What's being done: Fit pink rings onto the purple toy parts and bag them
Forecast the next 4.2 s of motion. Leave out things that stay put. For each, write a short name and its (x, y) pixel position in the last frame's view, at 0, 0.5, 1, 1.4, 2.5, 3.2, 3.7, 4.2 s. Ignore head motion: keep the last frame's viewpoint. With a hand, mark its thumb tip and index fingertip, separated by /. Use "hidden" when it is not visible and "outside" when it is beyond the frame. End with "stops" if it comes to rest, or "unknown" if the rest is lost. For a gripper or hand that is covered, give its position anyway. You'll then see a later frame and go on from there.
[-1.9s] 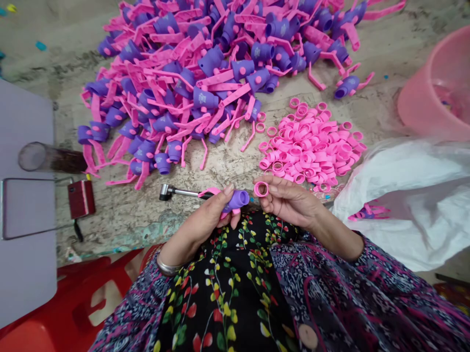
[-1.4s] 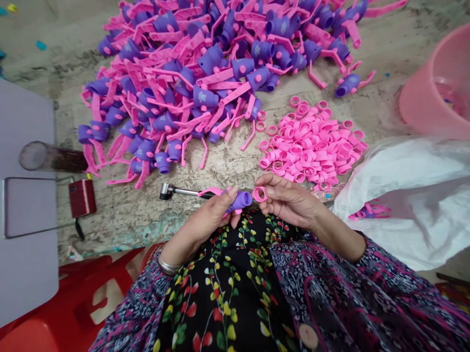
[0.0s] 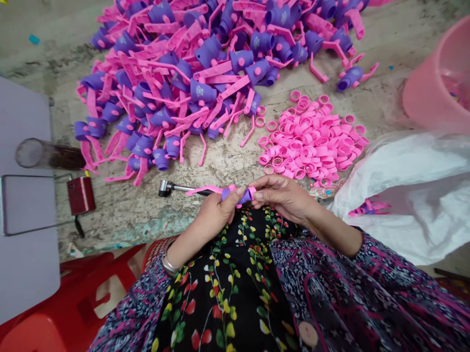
purple toy part with pink handles: (237, 196) (234, 195) (232, 195) (238, 198) (240, 204) stops
left hand: (243, 187)/(231, 220) (242, 189)/(232, 205) (242, 189)/(231, 206) (236, 186)/(230, 218) (239, 187)/(240, 211) (241, 187)/(240, 213) stops
right hand: (255, 197)/(252, 188) (251, 197)/(250, 188) (245, 200)/(245, 192) (244, 203)/(242, 191) (247, 208)/(240, 196) (249, 210)/(242, 198) (246, 214)/(242, 197) (248, 216)/(244, 195)

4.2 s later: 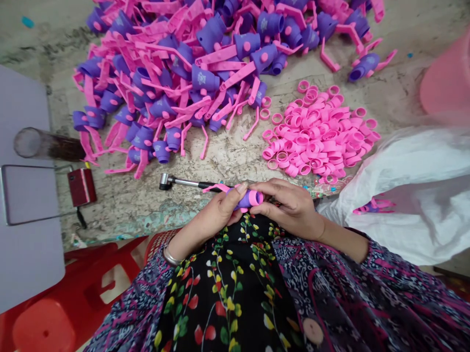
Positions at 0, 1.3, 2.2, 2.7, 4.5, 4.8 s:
purple toy part with pink handles: (245, 199) (245, 201) (252, 196) (255, 198) hidden hidden
pink ring: (256, 198) (256, 199) (272, 200) (269, 201) hidden hidden
purple toy part with pink handles: hidden hidden hidden hidden (231, 117) (215, 137)
left hand: (246, 183)/(238, 209) (249, 184)/(243, 211) (264, 192)/(256, 199) (265, 188)/(255, 191) (213, 135)/(210, 147) (195, 176)/(196, 174)
right hand: (251, 212)/(247, 190) (255, 210)/(248, 199) (272, 144)/(235, 172) (262, 159)/(241, 163) (395, 151)/(397, 134) (246, 142)/(240, 138)

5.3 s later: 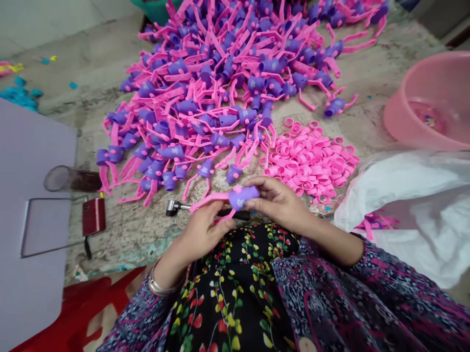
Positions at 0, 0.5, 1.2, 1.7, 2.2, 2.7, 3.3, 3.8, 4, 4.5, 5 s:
purple toy part with pink handles: (243, 198) (234, 207) (233, 195) (217, 197) (209, 198) (213, 197) (219, 197) (227, 202) (229, 203) (241, 213) (245, 210)
pink ring: hidden (265, 178) (262, 178) (242, 193) (238, 199) (239, 204) (241, 210) (258, 191) (262, 192) (263, 197) (259, 201)
left hand: (234, 218)/(234, 211) (225, 197)/(233, 234) (255, 203)/(248, 198) (237, 201)/(234, 199) (229, 201)/(227, 200) (238, 206)/(232, 196) (243, 210)/(237, 197) (253, 215)/(249, 206) (248, 209)/(252, 206) (240, 205)/(251, 226) (244, 204)/(253, 225)
right hand: (246, 204)/(243, 188) (268, 186)/(263, 184) (266, 174)/(265, 175) (252, 193)/(250, 186) (241, 201)/(237, 193) (240, 210)/(235, 203) (244, 215)/(235, 208) (265, 199)/(259, 184) (274, 189)/(265, 185) (270, 198)/(260, 189) (266, 203)/(259, 194)

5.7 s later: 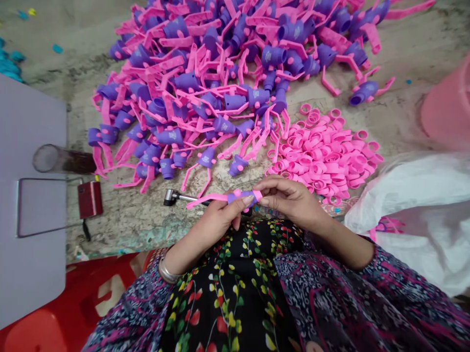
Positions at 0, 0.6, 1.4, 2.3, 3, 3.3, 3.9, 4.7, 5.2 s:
purple toy part with pink handles: (241, 199) (247, 206) (246, 216) (246, 217) (252, 215) (252, 223) (254, 230) (247, 227) (412, 192)
pink ring: (257, 197) (257, 200) (258, 215) (259, 217) (272, 219) (271, 227) (268, 235) (258, 231) (463, 191)
left hand: (251, 196)/(240, 228) (243, 195)/(239, 228) (248, 202)/(238, 229) (248, 203)/(241, 230) (262, 212)/(247, 230) (261, 216)/(260, 215) (261, 221)/(256, 218) (242, 212)/(243, 234) (254, 208)/(254, 193)
right hand: (260, 201)/(255, 191) (256, 209)/(250, 195) (257, 227)/(251, 215) (258, 230)/(253, 214) (284, 161)/(249, 182) (263, 174)/(235, 200) (252, 196)/(240, 207) (267, 183)/(230, 203) (390, 189)/(351, 173)

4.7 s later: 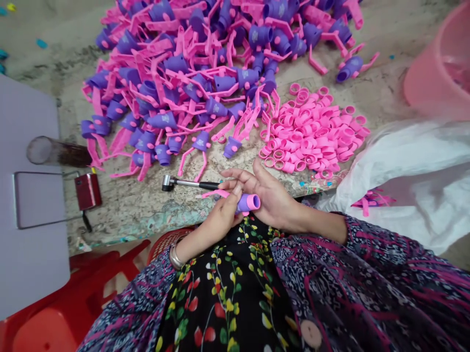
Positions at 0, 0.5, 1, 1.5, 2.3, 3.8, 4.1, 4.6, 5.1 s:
purple toy part with pink handles: (243, 202) (387, 140) hidden hidden hidden hidden hidden hidden hidden
pink ring: (253, 202) (422, 123) hidden hidden hidden hidden hidden hidden hidden
purple toy part with pink handles: (232, 147) (232, 147) (232, 149) (217, 164) (205, 139) (225, 159) (226, 158) (229, 158) (219, 156)
pink ring: hidden hidden hidden hidden hidden (260, 163) (256, 161) (251, 161) (238, 168)
left hand: (237, 188)/(240, 210) (248, 178)/(248, 168) (234, 155)/(229, 140) (220, 174)/(215, 156) (207, 159)/(203, 138) (243, 173)/(226, 156) (240, 169)/(225, 155) (243, 169)/(227, 154) (238, 168)/(221, 155)
right hand: (258, 154)/(225, 176) (368, 141)/(334, 134) unknown

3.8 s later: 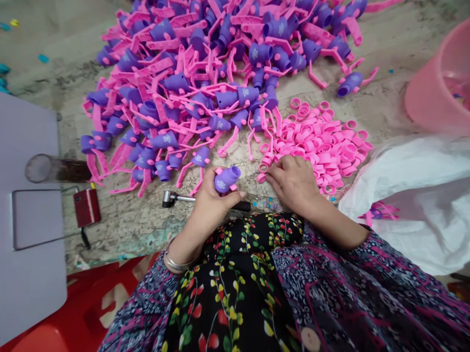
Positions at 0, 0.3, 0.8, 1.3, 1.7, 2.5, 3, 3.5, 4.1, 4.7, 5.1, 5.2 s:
purple toy part with pink handles: (227, 179) (227, 178) (231, 176) (220, 176) (220, 178) (226, 203) (232, 207) (234, 206) stops
pink ring: (261, 178) (257, 176) (252, 177) (241, 189) (242, 191) (259, 199) (261, 198) (267, 186) (264, 187) (262, 188) (258, 189) (257, 190)
left hand: (246, 193)/(227, 175) (242, 188)/(227, 173) (244, 187)/(228, 172) (240, 187)/(223, 174) (243, 191)/(224, 174) (225, 202)/(236, 194) (234, 204)/(239, 204) (237, 202)/(241, 201) stops
right hand: (268, 175)/(269, 173) (261, 175)/(260, 172) (255, 173)/(255, 174) (244, 187)/(238, 186) (242, 199)/(236, 189) (270, 202)/(260, 190) (270, 200)/(257, 186) (273, 186)/(261, 177) (269, 184)/(263, 177) (268, 188)/(258, 182) (265, 194)/(257, 181) (265, 196)/(255, 182)

